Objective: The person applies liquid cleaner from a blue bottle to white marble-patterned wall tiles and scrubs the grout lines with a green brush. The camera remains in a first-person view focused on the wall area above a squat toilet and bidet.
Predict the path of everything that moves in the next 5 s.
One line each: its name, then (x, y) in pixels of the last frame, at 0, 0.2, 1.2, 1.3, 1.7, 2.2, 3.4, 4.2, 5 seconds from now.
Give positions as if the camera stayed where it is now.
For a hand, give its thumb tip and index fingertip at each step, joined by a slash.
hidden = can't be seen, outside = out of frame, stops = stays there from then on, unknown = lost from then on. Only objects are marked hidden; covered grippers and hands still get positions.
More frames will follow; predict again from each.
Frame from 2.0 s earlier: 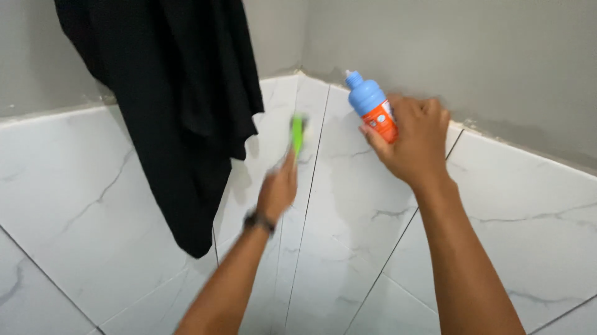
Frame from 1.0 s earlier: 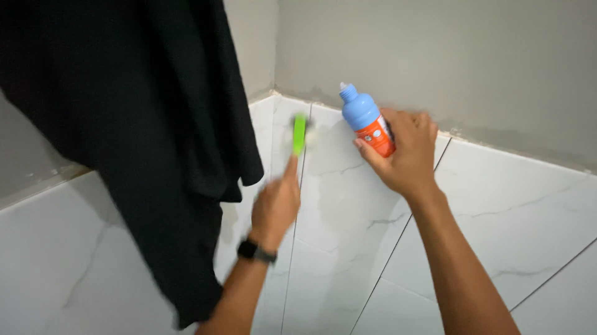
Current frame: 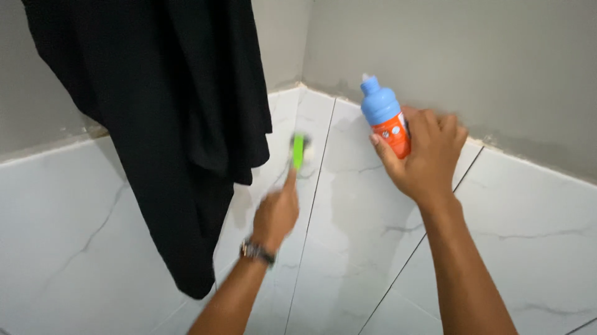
green scrub brush: (298, 153) (302, 104) (300, 127) (300, 112) (305, 162) (313, 189) (312, 133) (304, 148) (291, 239)
blue cleaner bottle with orange label: (387, 121) (385, 121) (384, 123) (381, 125) (371, 135) (374, 139) (379, 169) (378, 168) (344, 204)
left hand: (294, 190)/(291, 166) (303, 148)/(299, 124) (298, 164)/(292, 138) (299, 157)/(293, 132) (304, 198)/(299, 176) (306, 223)/(304, 202) (306, 174)/(305, 147) (301, 188)/(297, 164) (290, 270)/(287, 250)
right hand: (372, 138)/(395, 113) (369, 140)/(392, 116) (374, 144)/(391, 122) (372, 148)/(388, 127) (361, 152)/(379, 125) (364, 154)/(380, 130) (369, 186)/(384, 158) (367, 184)/(382, 154) (337, 214)/(351, 195)

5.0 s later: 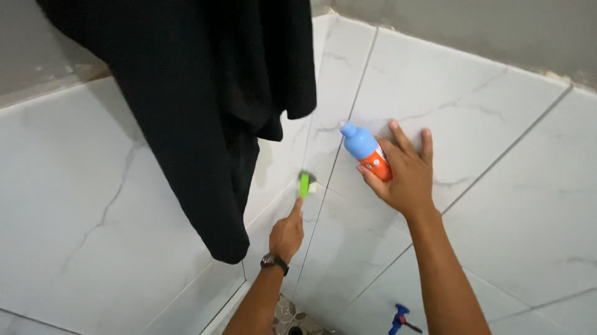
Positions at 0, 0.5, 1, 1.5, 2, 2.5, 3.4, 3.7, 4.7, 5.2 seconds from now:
green scrub brush: (304, 185) (314, 155) (326, 133) (328, 62) (350, 37) (347, 65) (304, 120) (331, 33) (322, 136) (337, 143)
blue cleaner bottle with orange label: (368, 154) (367, 157) (363, 160) (437, 109) (455, 107) (459, 109) (463, 83) (438, 69) (453, 59) (449, 62)
left hand: (301, 214)/(298, 196) (316, 191)/(310, 170) (327, 171)/(321, 144) (324, 115)/(322, 82) (342, 92)/(340, 58) (342, 110)/(337, 82) (304, 153)/(299, 127) (324, 90)/(324, 59) (315, 175)/(314, 150) (325, 185)/(328, 155)
right hand: (360, 165)/(377, 146) (358, 171)/(369, 148) (354, 174)/(367, 144) (420, 128)/(456, 93) (430, 125)/(466, 96) (434, 127)/(466, 101) (441, 99)/(465, 85) (414, 88)/(448, 59) (427, 79)/(463, 62) (420, 83)/(457, 60)

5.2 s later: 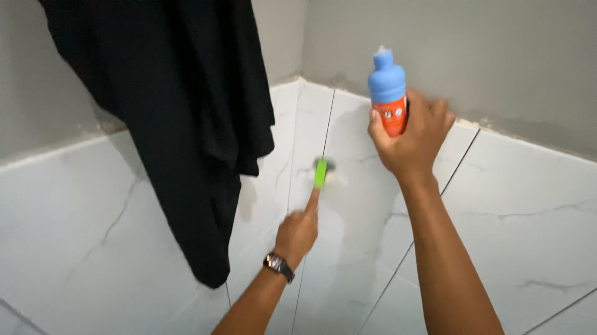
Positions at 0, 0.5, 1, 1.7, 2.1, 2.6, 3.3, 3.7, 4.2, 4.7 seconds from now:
green scrub brush: (320, 174) (310, 164) (300, 114) (295, 205) (293, 220) (306, 212) (308, 234) (311, 173) (303, 162) (299, 144)
blue cleaner bottle with orange label: (389, 99) (388, 97) (385, 103) (381, 111) (377, 111) (384, 111) (382, 117) (361, 210) (360, 226) (359, 234)
left hand: (315, 213)/(314, 185) (310, 207)/(304, 176) (299, 153)/(295, 127) (296, 235)/(290, 214) (299, 245)/(294, 229) (307, 245)/(302, 223) (309, 261)/(304, 240) (311, 210)/(306, 191) (307, 203)/(298, 179) (303, 189)/(295, 164)
right hand: (372, 117)/(395, 97) (373, 111)/(395, 94) (369, 121)/(393, 101) (366, 127)/(386, 107) (367, 130)/(380, 107) (374, 129)/(390, 108) (373, 136)/(389, 110) (347, 217)/(369, 205) (349, 229)/(366, 216) (348, 239)/(364, 228)

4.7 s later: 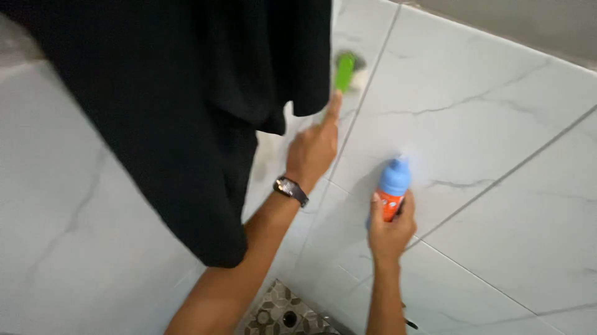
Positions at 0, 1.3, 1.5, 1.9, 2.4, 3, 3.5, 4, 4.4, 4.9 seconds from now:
green scrub brush: (343, 74) (333, 97) (325, 118) (337, 74) (344, 70) (358, 108) (346, 102) (330, 87) (353, 16) (338, 57)
blue cleaner bottle with orange label: (390, 193) (398, 220) (407, 223) (415, 156) (435, 57) (452, 57) (447, 56) (450, 52) (438, 55) (422, 66)
left hand: (335, 131)/(334, 100) (333, 138)/(327, 110) (323, 155)/(318, 129) (333, 123)/(328, 88) (338, 119)/(335, 86) (348, 136)/(349, 102) (336, 149)/(338, 114) (324, 133)/(322, 102) (345, 73)/(346, 33) (331, 104)/(332, 75)
right hand: (377, 195)/(396, 186) (382, 218)/(411, 212) (392, 219)/(420, 215) (395, 164)/(426, 143) (425, 75)/(461, 53) (435, 83)/(476, 46) (433, 80)/(472, 40) (427, 72)/(471, 49) (418, 73)/(462, 52) (410, 84)/(448, 59)

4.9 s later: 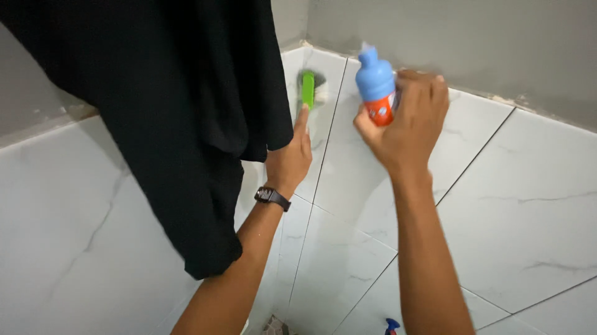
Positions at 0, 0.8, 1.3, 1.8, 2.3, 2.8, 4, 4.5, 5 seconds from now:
green scrub brush: (308, 90) (301, 213) (310, 220) (304, 225) (293, 228) hidden (318, 184) (311, 180) (303, 191)
blue cleaner bottle with orange label: (377, 92) (363, 204) (364, 229) (349, 256) (310, 231) (321, 238) (349, 265) (377, 248) (379, 249)
left hand: (307, 130)/(304, 106) (302, 239)/(296, 217) (306, 243)/(302, 219) (302, 256)/(299, 233) (290, 254)/(286, 234) (292, 252)/(291, 236) (315, 212)/(312, 190) (312, 210)/(307, 188) (305, 219)/(301, 198)
right hand: (370, 108)/(395, 85) (351, 203)/(372, 193) (356, 228)/(369, 219) (343, 257)/(351, 244) (315, 215)/(299, 225) (330, 222)/(310, 225) (342, 268)/(352, 257) (366, 251)/(379, 242) (369, 252)/(385, 243)

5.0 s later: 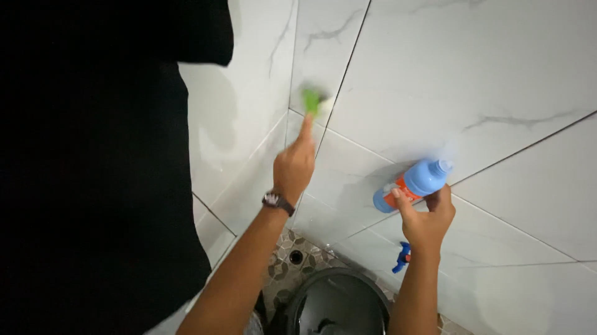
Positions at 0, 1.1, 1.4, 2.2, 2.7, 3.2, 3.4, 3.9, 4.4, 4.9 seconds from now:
green scrub brush: (311, 102) (298, 142) (307, 103) (313, 156) (304, 162) (305, 162) (303, 158) (305, 156) (306, 126) (301, 140)
blue cleaner bottle with orange label: (409, 186) (346, 206) (347, 209) (360, 216) (365, 217) (357, 224) (359, 225) (363, 228) (359, 223) (364, 231)
left hand: (312, 140)/(306, 114) (306, 156)/(297, 128) (315, 143)/(305, 115) (327, 171)/(314, 156) (307, 155)/(307, 160) (312, 157)/(307, 164) (314, 153)/(306, 161) (316, 153)/(309, 158) (310, 163)/(298, 131) (304, 172)/(295, 148)
right hand: (395, 189)/(418, 179) (331, 207)/(343, 194) (333, 212)/(340, 199) (349, 212)/(355, 205) (356, 209)/(361, 205) (352, 217)/(353, 198) (354, 218)/(358, 195) (356, 219)/(364, 199) (351, 213)/(360, 193) (360, 225)/(361, 206)

